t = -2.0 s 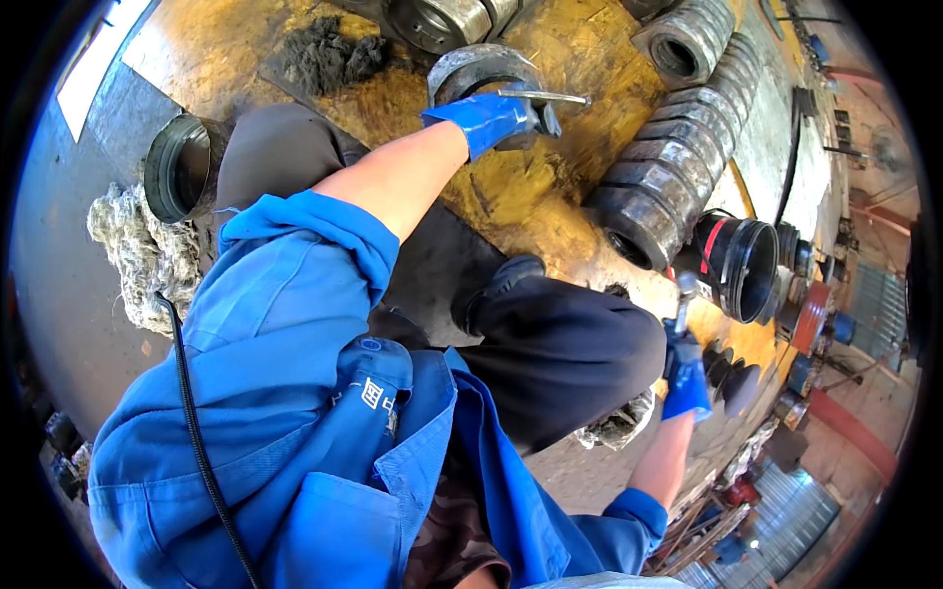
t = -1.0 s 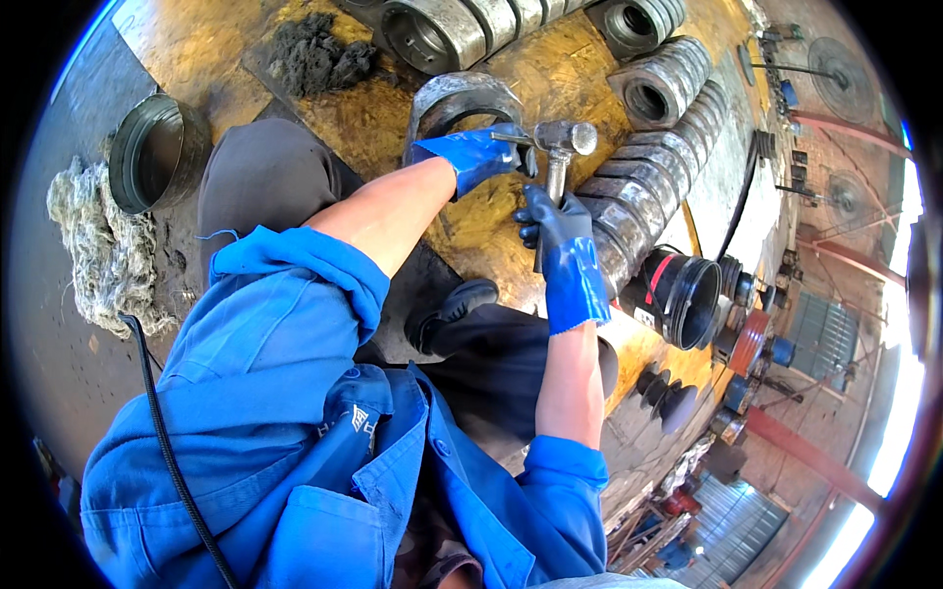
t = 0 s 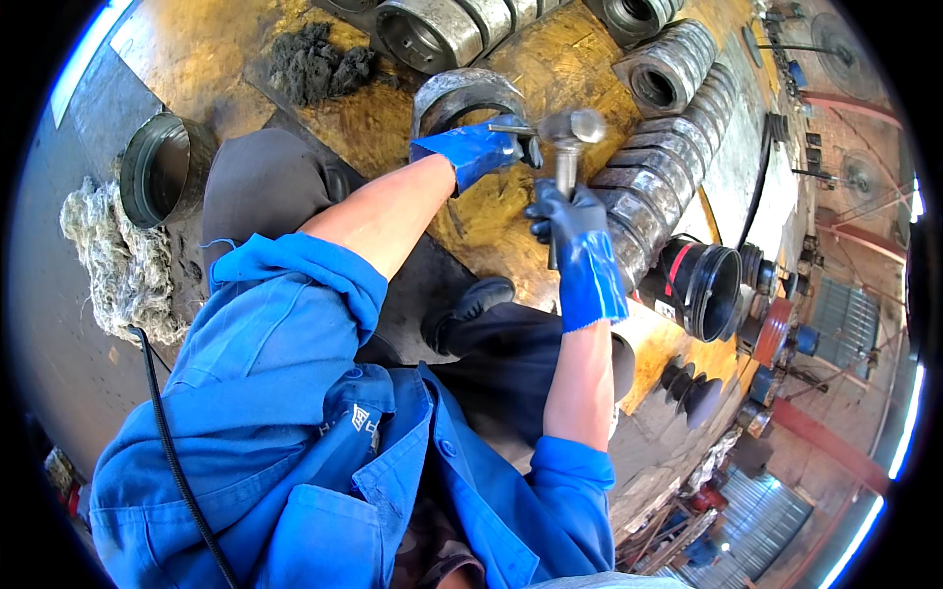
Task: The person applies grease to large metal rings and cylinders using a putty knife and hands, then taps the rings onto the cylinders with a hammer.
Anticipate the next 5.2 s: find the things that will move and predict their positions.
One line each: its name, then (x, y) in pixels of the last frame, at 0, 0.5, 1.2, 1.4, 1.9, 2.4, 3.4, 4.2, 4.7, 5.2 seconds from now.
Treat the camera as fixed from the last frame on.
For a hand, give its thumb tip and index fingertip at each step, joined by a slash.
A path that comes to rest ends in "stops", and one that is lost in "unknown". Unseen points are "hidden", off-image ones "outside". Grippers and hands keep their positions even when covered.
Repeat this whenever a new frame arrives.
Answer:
steel hammer: (567, 162) (559, 164) (602, 163) (641, 168) (662, 182) (674, 183) (654, 183) (579, 156) stops
long steel bolt: (520, 130) (516, 128) (528, 128) (533, 135) (536, 140) (534, 141) (530, 136) (514, 149) (481, 119) (483, 118)
left hand: (514, 152)/(527, 155) (519, 150)/(535, 154) (508, 151)/(515, 156) (516, 156)/(524, 159) (519, 161)/(527, 164) (520, 164)/(524, 163) (514, 156)/(525, 160) (516, 167)/(521, 167) (490, 149)/(493, 142) (494, 149)/(495, 140)
right hand: (541, 187)/(542, 194) (537, 188)/(535, 195) (571, 177)/(566, 181) (592, 172)/(591, 164) (595, 187)/(605, 174) (615, 184)/(621, 174) (612, 188)/(626, 178) (571, 192)/(582, 186) (563, 203)/(572, 196) (562, 199)/(573, 192)

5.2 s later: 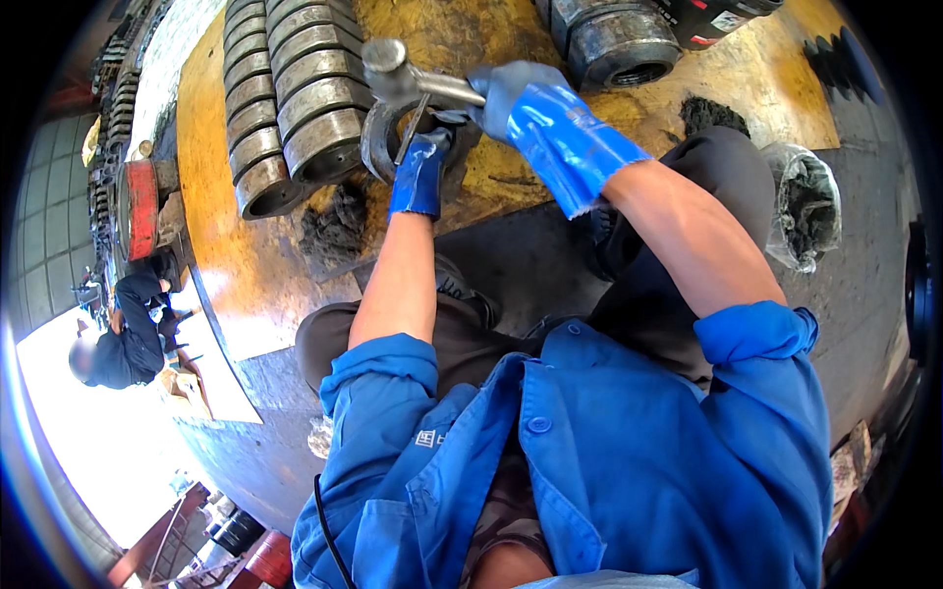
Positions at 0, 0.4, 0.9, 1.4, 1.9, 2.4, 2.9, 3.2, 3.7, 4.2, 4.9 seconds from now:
steel hammer: (433, 84) (442, 100) (448, 93) (439, 95) (438, 105) (446, 105) (467, 126) (408, 58) (395, 88) (387, 95) (347, 76)
long steel bolt: (413, 128) (418, 120) (420, 119) (427, 132) (412, 123) (401, 124) (397, 126) (401, 106) (393, 120) stops
left hand: (447, 127)/(442, 121) (447, 124)/(441, 119) (449, 118)/(443, 113) (451, 130)/(449, 124) (448, 124)/(443, 116) (443, 123)/(433, 109) (433, 121)/(417, 103) (428, 119)/(406, 96) (411, 117)/(399, 101) (419, 132)/(415, 128) (423, 126)/(421, 124)
right hand: (475, 108)/(478, 89) (494, 116)/(495, 100) (500, 103)/(496, 89) (482, 109)/(483, 96) (495, 114)/(499, 103) (499, 118)/(496, 109) (519, 137)/(513, 127) (442, 92)/(441, 70) (432, 118)/(444, 97) (424, 118)/(437, 101) (389, 100)/(396, 77)

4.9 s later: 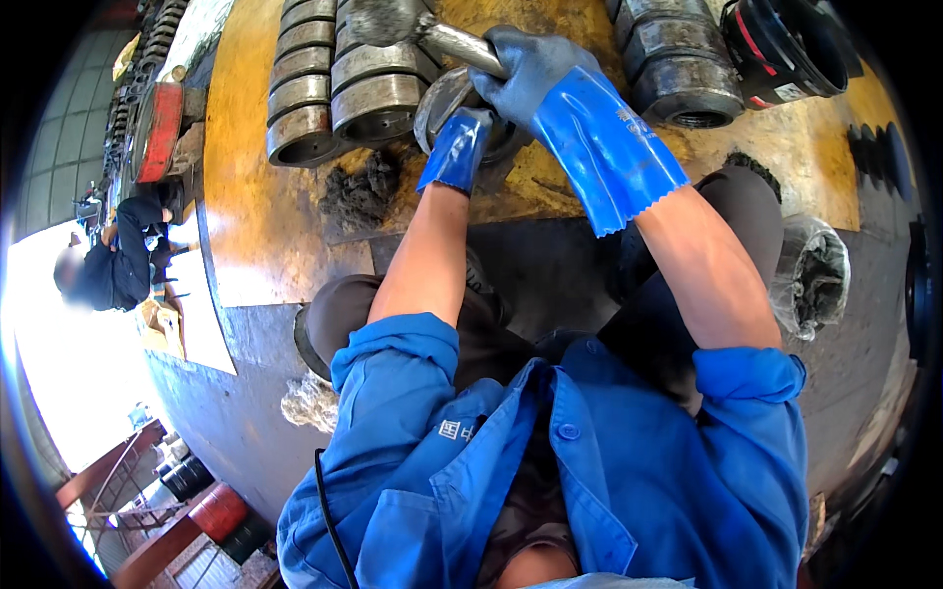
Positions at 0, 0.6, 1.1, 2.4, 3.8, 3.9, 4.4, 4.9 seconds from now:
steel hammer: (446, 40) (471, 49) (477, 37) (490, 63) (494, 78) (494, 90) (496, 96) (487, 61)
long steel bolt: (455, 100) (458, 105) (461, 104) (464, 103) (460, 106) (482, 95) (468, 99) (466, 101)
right hand: (483, 76)/(494, 57) (498, 90)/(510, 76) (496, 76)/(505, 60) (522, 111)/(529, 100) (533, 111)/(538, 101) (545, 115)/(546, 106) (536, 113)/(544, 102) (524, 100)/(526, 79)

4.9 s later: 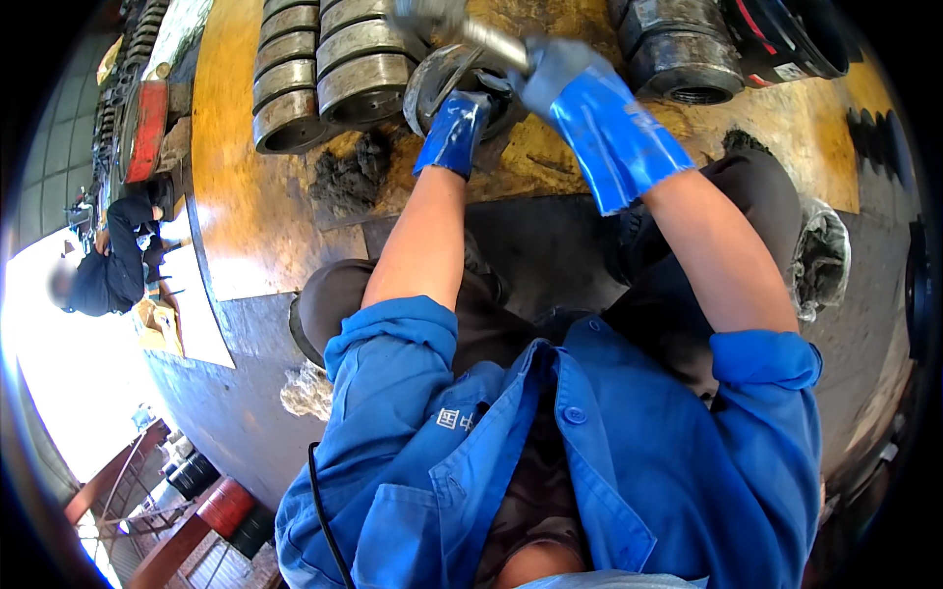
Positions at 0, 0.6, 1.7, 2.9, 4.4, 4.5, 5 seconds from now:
steel hammer: (477, 32) (480, 56) (473, 49) hidden hidden hidden hidden
long steel bolt: (455, 77) (454, 77) (451, 79) (461, 89) (518, 104) (517, 109) (527, 120)
left hand: (480, 94)/(480, 98) (478, 97)/(478, 101) (478, 99)/(478, 104) (484, 90)/(485, 96) (530, 102)/(531, 94) (529, 99)/(529, 91) (456, 113)/(463, 100)
right hand: (517, 72)/(519, 51) (529, 79)/(532, 66) (527, 82)/(530, 70) outside (527, 99)/(514, 83) (524, 100)/(513, 86) (531, 114)/(518, 115)

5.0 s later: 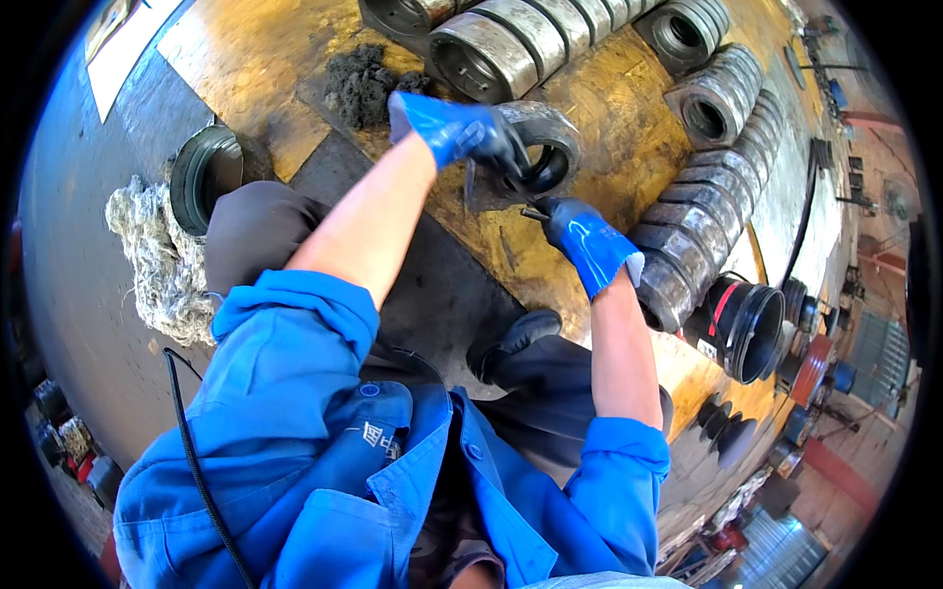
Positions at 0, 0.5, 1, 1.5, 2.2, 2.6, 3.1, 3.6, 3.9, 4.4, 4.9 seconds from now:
long steel bolt: (541, 216) (523, 216) (520, 252) (492, 257) (496, 269) (511, 273) (601, 275) (724, 280) (748, 294) (738, 312) (721, 337)
thick steel ring housing: (523, 155) (520, 151) (530, 187) (534, 201) (523, 204) stops
thin greasy seal ring: hidden hidden (525, 149) (525, 149) (524, 160) (514, 140) outside outside outside outside outside
long steel putty knife: hidden hidden hidden hidden hidden hidden hidden (732, 186) (758, 168) (767, 171) (742, 196)
left hand: (509, 158)/(520, 154) (497, 105)/(497, 105) (517, 176)/(504, 142) (516, 188)/(502, 171) (497, 161)/(486, 150) (487, 130)/(483, 126) (593, 5)/(593, 29) outside outside/(657, 22) (624, 15)/(659, 59) (650, 49)/(674, 90)
right hand: (550, 218)/(537, 205) (542, 217)/(526, 203) (539, 249)/(531, 240) (517, 253)/(514, 240) (516, 263)/(509, 244) (526, 257)/(524, 244) (619, 287)/(621, 257) (709, 235)/(697, 214) (740, 239)/(717, 217) (741, 262)/(720, 233) (729, 290)/(716, 227)

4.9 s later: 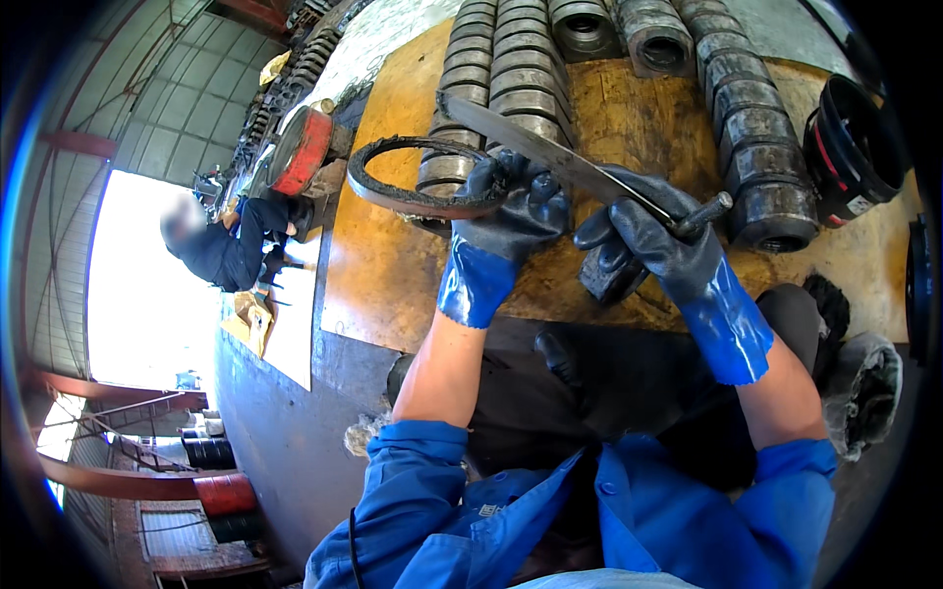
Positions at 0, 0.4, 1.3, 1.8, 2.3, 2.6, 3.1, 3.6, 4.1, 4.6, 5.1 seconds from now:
long steel bolt: (695, 221) (694, 216) (691, 222) (690, 224) (688, 226) (686, 234) (672, 245) (665, 260) (672, 266) (678, 271) (684, 274)
thin greasy seal ring: (426, 177) (432, 173) (411, 177) (412, 184) (411, 188) (409, 196) (402, 194) (420, 185) (448, 187) (478, 199) (527, 220)
long steel putty knife: (560, 159) (563, 168) (565, 186) (568, 195) (573, 192) (563, 205) (558, 205) (565, 205) (576, 209) (595, 220) (602, 228)
left hand: (480, 162)/(505, 160) (486, 157)/(523, 150) (475, 168)/(499, 138) (462, 157)/(488, 137) (461, 165)/(489, 141) (453, 164)/(474, 147) (447, 149)/(461, 138) (446, 146)/(459, 134) (437, 160)/(452, 146) (446, 170)/(437, 156) (489, 191)/(503, 168)
right hand: (623, 203)/(597, 178) (624, 202)/(602, 187) (627, 215)/(608, 212) (631, 222)/(605, 228) (636, 216)/(615, 229) (632, 230)/(607, 237) (630, 229)/(611, 245) (629, 237)/(603, 243) (639, 235)/(612, 254) (647, 235)/(622, 258) (657, 243)/(632, 268)

